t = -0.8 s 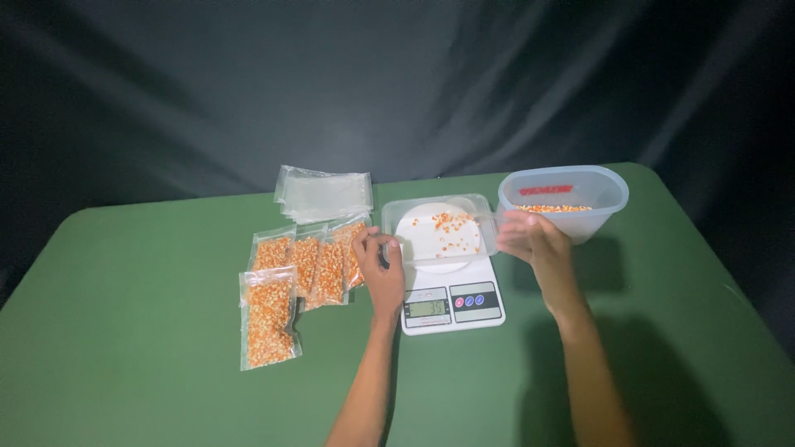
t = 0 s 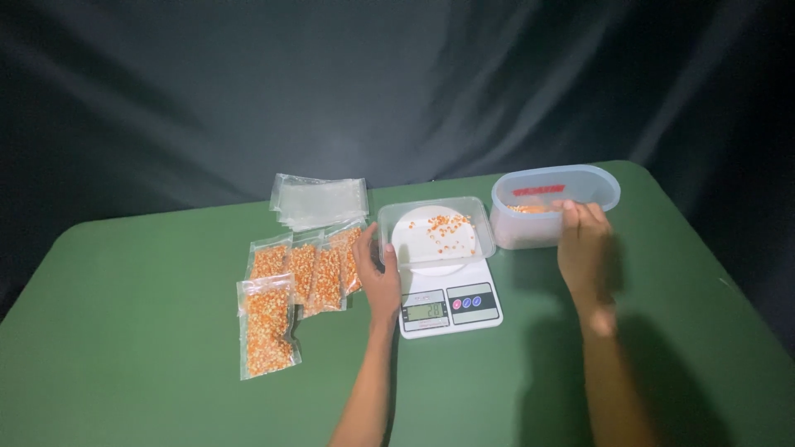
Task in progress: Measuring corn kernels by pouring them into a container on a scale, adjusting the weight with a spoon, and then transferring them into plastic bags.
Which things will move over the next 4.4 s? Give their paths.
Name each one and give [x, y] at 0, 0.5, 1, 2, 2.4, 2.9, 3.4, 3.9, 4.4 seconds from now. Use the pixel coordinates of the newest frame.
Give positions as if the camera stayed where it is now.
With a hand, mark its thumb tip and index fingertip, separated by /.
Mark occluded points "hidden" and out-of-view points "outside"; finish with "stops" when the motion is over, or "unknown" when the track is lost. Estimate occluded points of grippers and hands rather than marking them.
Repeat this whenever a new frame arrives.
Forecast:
metal spoon: [549, 209] [547, 209] [560, 203] [486, 217] stops
left hand: [389, 246]/[376, 225] [390, 245]/[381, 229] [387, 246]/[387, 234] [390, 246]/[392, 243] stops
right hand: [571, 201]/[559, 221] [613, 205]/[577, 222] [636, 211]/[595, 227] [552, 211]/[521, 213] stops

